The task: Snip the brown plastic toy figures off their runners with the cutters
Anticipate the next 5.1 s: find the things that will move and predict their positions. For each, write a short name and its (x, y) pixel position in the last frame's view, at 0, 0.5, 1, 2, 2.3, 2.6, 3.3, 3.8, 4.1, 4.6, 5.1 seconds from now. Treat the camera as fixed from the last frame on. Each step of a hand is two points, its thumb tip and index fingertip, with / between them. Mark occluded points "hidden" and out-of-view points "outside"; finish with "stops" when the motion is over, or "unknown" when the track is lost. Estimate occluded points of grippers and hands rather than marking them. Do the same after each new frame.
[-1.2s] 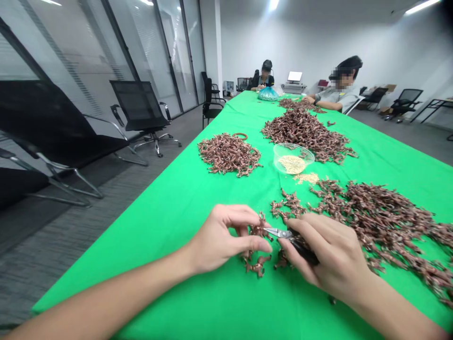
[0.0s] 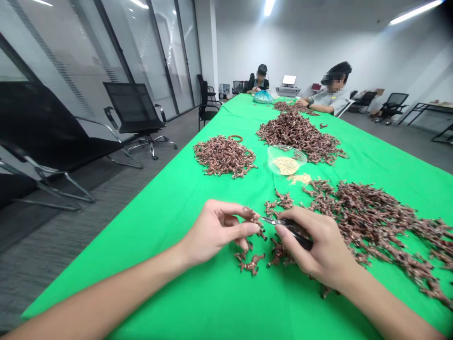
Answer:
black-handled metal cutters: (289, 229) (291, 235) (286, 241) (280, 243) (280, 243) (283, 240) (287, 232) (286, 231) (286, 233) (286, 234) (289, 237)
left hand: (263, 230)/(260, 223) (264, 235)/(259, 226) (260, 237)/(263, 225) (264, 243)/(261, 234) (266, 244)/(261, 236) (265, 239)/(264, 234) (265, 241)/(259, 221) (267, 243)/(260, 221) (267, 243)/(262, 224) (267, 246)/(267, 227) (266, 239)/(265, 232)
right hand: (280, 229)/(278, 224) (279, 235)/(287, 221) (275, 241)/(284, 226) (274, 243)/(281, 230) (275, 244)/(280, 231) (276, 241)/(285, 227) (276, 232)/(280, 226) (276, 232)/(278, 228) (276, 234)/(279, 232) (274, 236)/(286, 256) (278, 238)/(286, 223)

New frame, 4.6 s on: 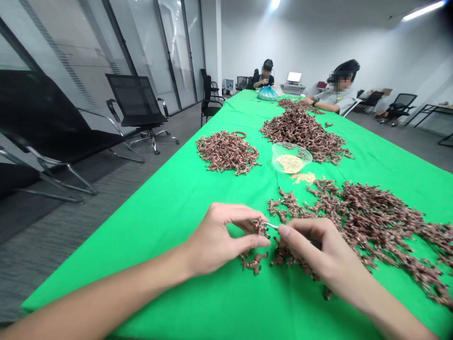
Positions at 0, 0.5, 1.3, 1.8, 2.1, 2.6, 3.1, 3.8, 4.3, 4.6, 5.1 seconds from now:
left hand: (273, 245)/(272, 226) (273, 238)/(271, 230) (272, 235)/(271, 238) (273, 250)/(272, 230) (273, 245)/(268, 222) (271, 239)/(267, 237) (272, 240)/(267, 241) (273, 250)/(267, 225) (272, 244)/(268, 222) (273, 244)/(269, 223) (270, 237)/(268, 217)
right hand: (279, 235)/(291, 256) (283, 238)/(293, 223) (282, 238)/(293, 225) (279, 240)/(287, 259) (286, 231)/(284, 233) (285, 238)/(293, 224) (285, 242)/(291, 229) (282, 237)/(283, 235) (284, 235)/(284, 230) stops

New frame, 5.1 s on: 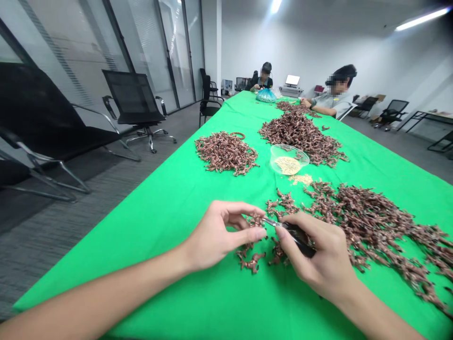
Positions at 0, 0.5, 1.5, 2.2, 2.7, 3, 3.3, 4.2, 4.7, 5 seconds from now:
black-handled metal cutters: (291, 232) (291, 230) (282, 224) (372, 214) (371, 215) (364, 213) (363, 211) (353, 221) (317, 275) (308, 273)
left hand: (268, 237)/(266, 217) (265, 230)/(264, 214) (266, 216)/(260, 210) (234, 199)/(233, 195) (230, 199)/(231, 194) (226, 193)/(225, 189) (228, 192)/(225, 187) (254, 241)/(261, 221) (263, 263)/(266, 238) (270, 285)/(277, 248)
right hand: (280, 232)/(282, 230) (281, 232)/(282, 228) (269, 225)/(269, 221) (360, 211)/(353, 204) (361, 211)/(351, 205) (353, 205)/(349, 205) (350, 205)/(347, 205) (339, 218)/(331, 215) (303, 271)/(300, 260) (296, 276)/(295, 262)

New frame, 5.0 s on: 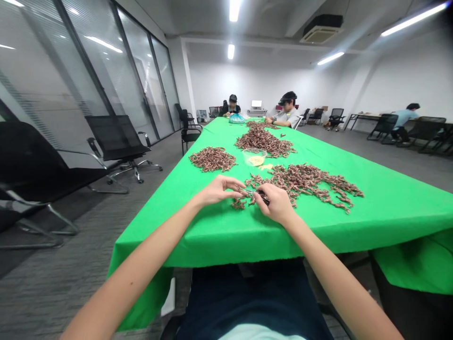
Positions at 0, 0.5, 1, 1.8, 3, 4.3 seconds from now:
right hand: (255, 195)/(256, 194) (254, 199)/(256, 199) (253, 199)/(255, 202) (254, 198)/(255, 202) (254, 198)/(257, 205) (255, 195)/(257, 201)

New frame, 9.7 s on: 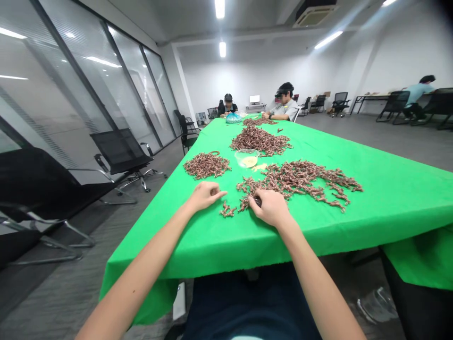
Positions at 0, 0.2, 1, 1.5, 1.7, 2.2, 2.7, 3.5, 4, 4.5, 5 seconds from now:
black-handled metal cutters: (256, 199) (256, 201) (256, 181) (248, 179) (248, 182) (244, 190) (242, 191) (243, 194) (242, 194) (242, 196) (241, 192)
brown plastic toy figure: hidden hidden (207, 180) (222, 182) (225, 184) (227, 192) (227, 190) (225, 193) (226, 194) (226, 195) (228, 190)
brown plastic toy figure: hidden hidden (215, 183) (222, 174) (217, 174) stops
left hand: (226, 193)/(217, 198) (223, 186)/(215, 194) (216, 174)/(214, 183) (227, 181)/(225, 182) (226, 184)/(227, 185) (230, 194)/(230, 192) (229, 191)/(230, 189) (230, 194)/(231, 189) (230, 196)/(234, 189) (230, 195)/(233, 190) (231, 194)/(231, 192)
right hand: (250, 198)/(258, 203) (250, 199)/(257, 203) (249, 180)/(254, 184) (243, 180)/(244, 180) (245, 184)/(244, 183) (241, 193)/(239, 187) (240, 194)/(238, 189) (240, 197)/(239, 191) (241, 197)/(239, 192) (241, 198)/(240, 193) (240, 195)/(240, 188)

